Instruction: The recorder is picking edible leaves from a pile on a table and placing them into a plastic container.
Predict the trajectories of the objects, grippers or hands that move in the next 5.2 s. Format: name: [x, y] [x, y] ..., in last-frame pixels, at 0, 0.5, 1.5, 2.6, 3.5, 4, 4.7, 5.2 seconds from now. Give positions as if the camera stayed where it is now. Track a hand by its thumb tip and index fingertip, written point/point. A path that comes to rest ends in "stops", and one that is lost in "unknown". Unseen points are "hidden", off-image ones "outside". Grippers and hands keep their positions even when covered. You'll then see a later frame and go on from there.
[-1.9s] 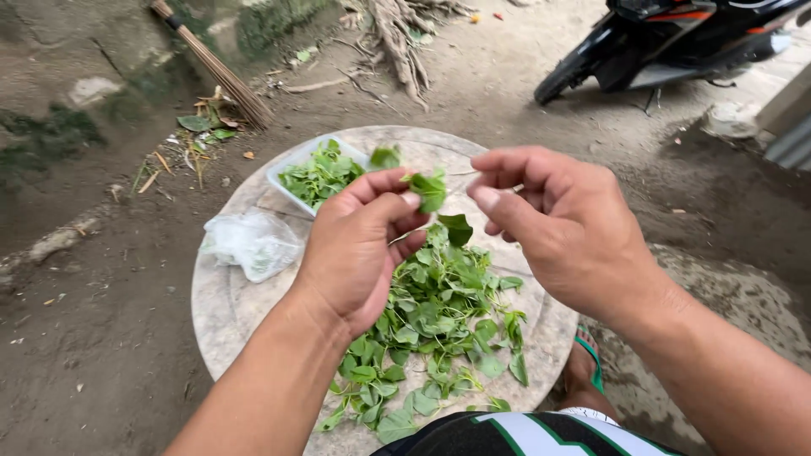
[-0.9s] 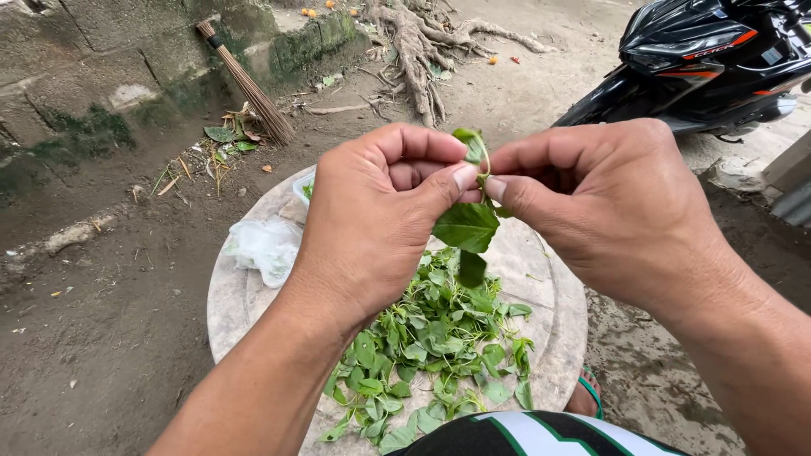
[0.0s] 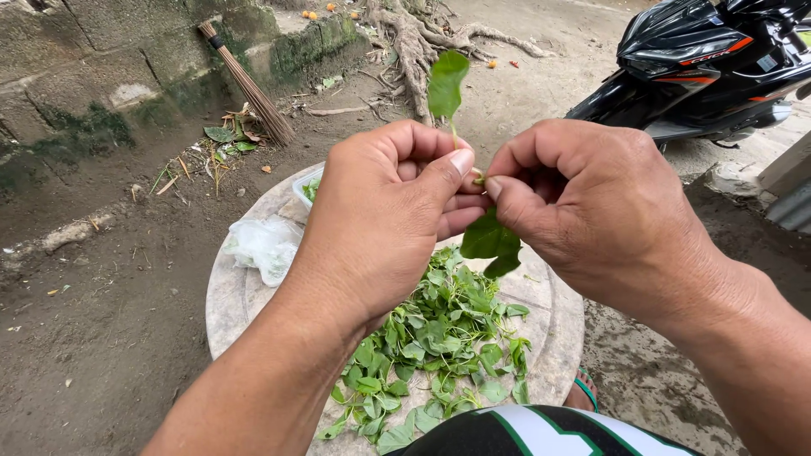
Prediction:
small leafy green sprig: [479, 190] [495, 171] [495, 188] [521, 185] [483, 180] [491, 183] [490, 180] [501, 158]
left hand: [466, 154]/[472, 159] [476, 147]/[481, 153] [483, 161]/[483, 153] [504, 178]/[516, 147] [487, 148]/[491, 150] [507, 164]/[504, 172] [487, 148]/[488, 157] [511, 189]/[501, 152]
right hand: [500, 185]/[503, 181] [509, 175]/[514, 158] [531, 183]/[542, 177] [543, 171]/[528, 192] [514, 169]/[509, 151] [528, 179]/[519, 174] [517, 166]/[517, 157] [526, 173]/[532, 200]

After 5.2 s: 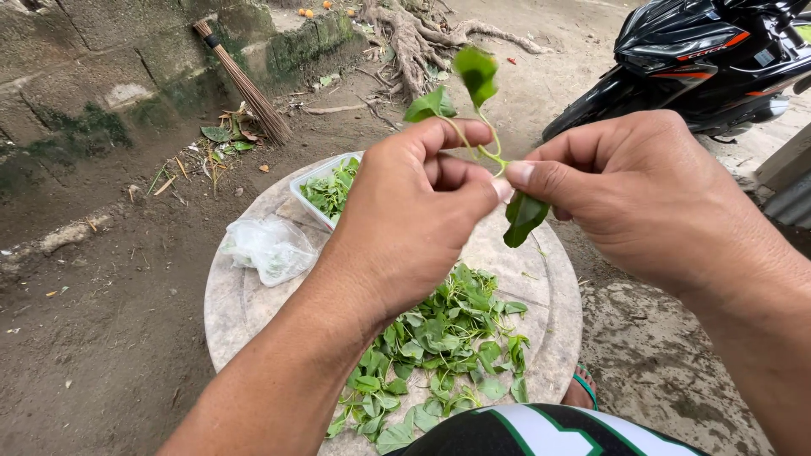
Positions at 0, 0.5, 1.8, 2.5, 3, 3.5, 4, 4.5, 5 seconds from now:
small leafy green sprig: [494, 155] [493, 161] [503, 161] [504, 138] [513, 160] [531, 157] [510, 140] [510, 154] [514, 152]
left hand: [504, 186]/[494, 148] [492, 142]/[491, 149] [472, 145]/[478, 157] [541, 143]/[486, 133] [501, 135]/[525, 139] [521, 159]/[515, 156] [526, 152]/[515, 138] [506, 151]/[496, 149] [527, 151]/[521, 147]
right hand: [519, 170]/[526, 197] [519, 185]/[519, 159] [528, 187]/[540, 186] [550, 130]/[544, 153] [571, 116]/[554, 145] [573, 106]/[541, 143] [557, 130]/[542, 146] [602, 91]/[605, 69] [541, 139]/[546, 126]

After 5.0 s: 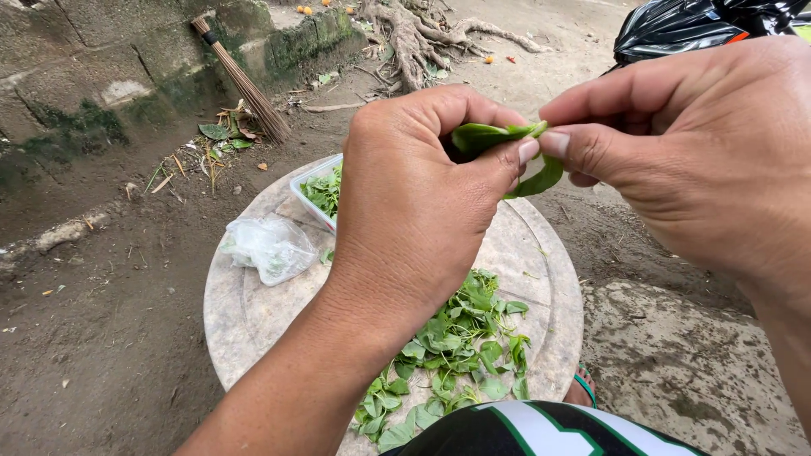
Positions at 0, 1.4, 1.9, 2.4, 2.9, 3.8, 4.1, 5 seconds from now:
small leafy green sprig: [520, 146] [360, 191] hidden hidden hidden hidden hidden hidden
large branched leafy green sprig: hidden hidden hidden [463, 296] [524, 216] [511, 214] [546, 245] [561, 238]
left hand: [533, 144]/[527, 140] [366, 202]/[357, 191] [443, 271]/[436, 271] [459, 290]/[463, 287] [502, 207]/[503, 188] [507, 179]/[527, 153] [495, 180]/[506, 168] [521, 176]/[528, 162]
right hand: [547, 133]/[551, 119] [616, 258]/[598, 254] [607, 276]/[585, 274] [590, 280]/[585, 280] [566, 204]/[552, 223] [542, 205]/[553, 182] [529, 211]/[552, 184] [538, 184]/[533, 171]

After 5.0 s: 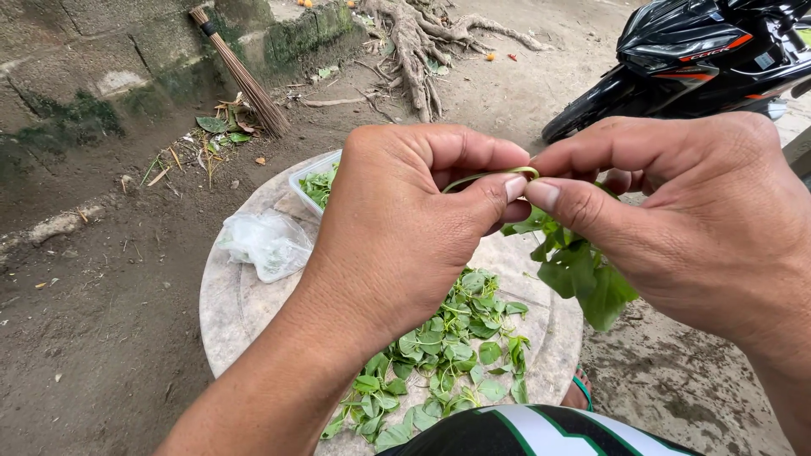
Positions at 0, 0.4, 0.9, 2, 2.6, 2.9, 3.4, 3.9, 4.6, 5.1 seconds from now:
large branched leafy green sprig: [564, 241] [556, 254] [545, 262] [573, 230] [538, 210] [572, 235] [549, 230] [573, 206] [544, 213] [548, 216]
left hand: [526, 178]/[532, 165] [522, 176]/[538, 161] [527, 177]/[538, 160] [501, 171]/[495, 94] [515, 165]/[512, 149] [520, 161]/[522, 146] [529, 177]/[533, 160] [518, 173]/[512, 162] [520, 168]/[520, 171] [517, 177]/[518, 177]
right hand: [541, 187]/[536, 173] [560, 187]/[546, 191] [554, 189]/[549, 206] [583, 167]/[564, 189] [545, 182]/[554, 119] [548, 168]/[551, 154] [557, 187]/[567, 168] [650, 93]/[625, 98] [560, 181]/[549, 160] [542, 228]/[546, 213]

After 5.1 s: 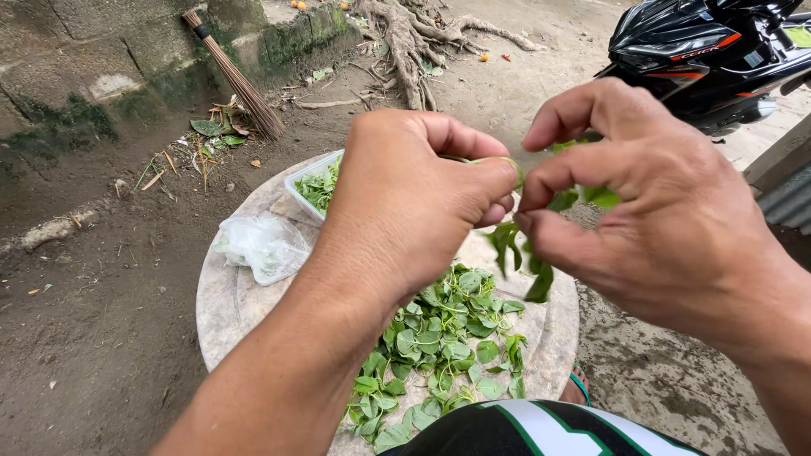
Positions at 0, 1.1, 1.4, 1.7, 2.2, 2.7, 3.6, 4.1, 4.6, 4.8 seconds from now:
large branched leafy green sprig: [539, 215] [525, 218] [509, 231] [464, 228] [509, 235] [564, 242] [592, 137] [578, 197] [613, 197] [616, 169]
left hand: [507, 178]/[507, 177] [507, 194]/[497, 185] [453, 193]/[466, 156] [423, 197]/[437, 182] [518, 182]/[516, 174] [575, 173]/[565, 179] [604, 149]/[590, 108] [597, 191]/[594, 83] [644, 182]/[640, 95] [652, 141]/[643, 128]
right hand: [533, 227]/[536, 212] [530, 176]/[523, 179] [518, 199]/[506, 207] [498, 198]/[482, 208] [537, 192]/[538, 182] [580, 191]/[589, 183] [617, 109]/[607, 105] [600, 154]/[571, 126] [612, 157]/[589, 133] [642, 143]/[642, 105]

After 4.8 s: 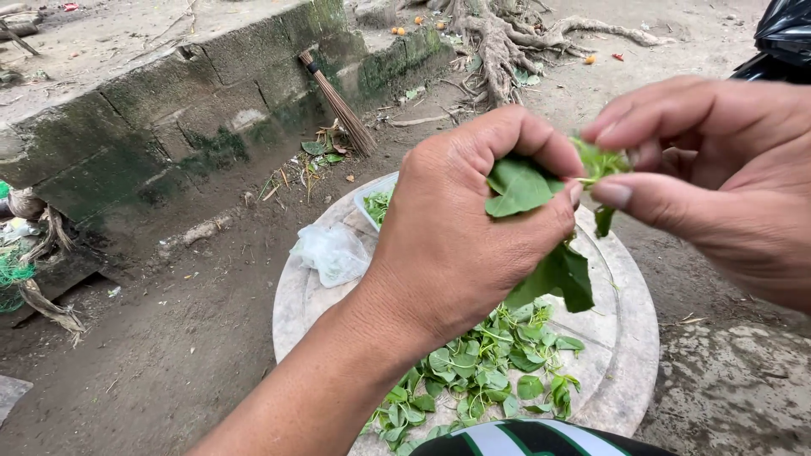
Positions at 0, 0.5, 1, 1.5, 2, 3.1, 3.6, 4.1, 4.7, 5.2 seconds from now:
large branched leafy green sprig: [564, 215] [572, 250] [576, 240] [589, 254] [572, 255] [535, 231] [535, 259] [564, 204] [549, 198] [556, 203]
left hand: [576, 194]/[566, 180] [642, 189]/[620, 44] [591, 191]/[592, 144] [597, 226]/[630, 210] [598, 223]/[610, 212] [549, 155]/[550, 149] [556, 178]/[565, 196] [604, 204]/[555, 184] [550, 168]/[546, 160] [556, 162]/[546, 171]
right hand: [611, 186]/[614, 145] [629, 178]/[636, 142] [630, 178]/[623, 116] [617, 217]/[621, 203] [622, 203]/[634, 212] [639, 148]/[606, 116] [598, 216]/[569, 218] [582, 170]/[564, 201] [617, 145]/[590, 180] [637, 114]/[653, 65]

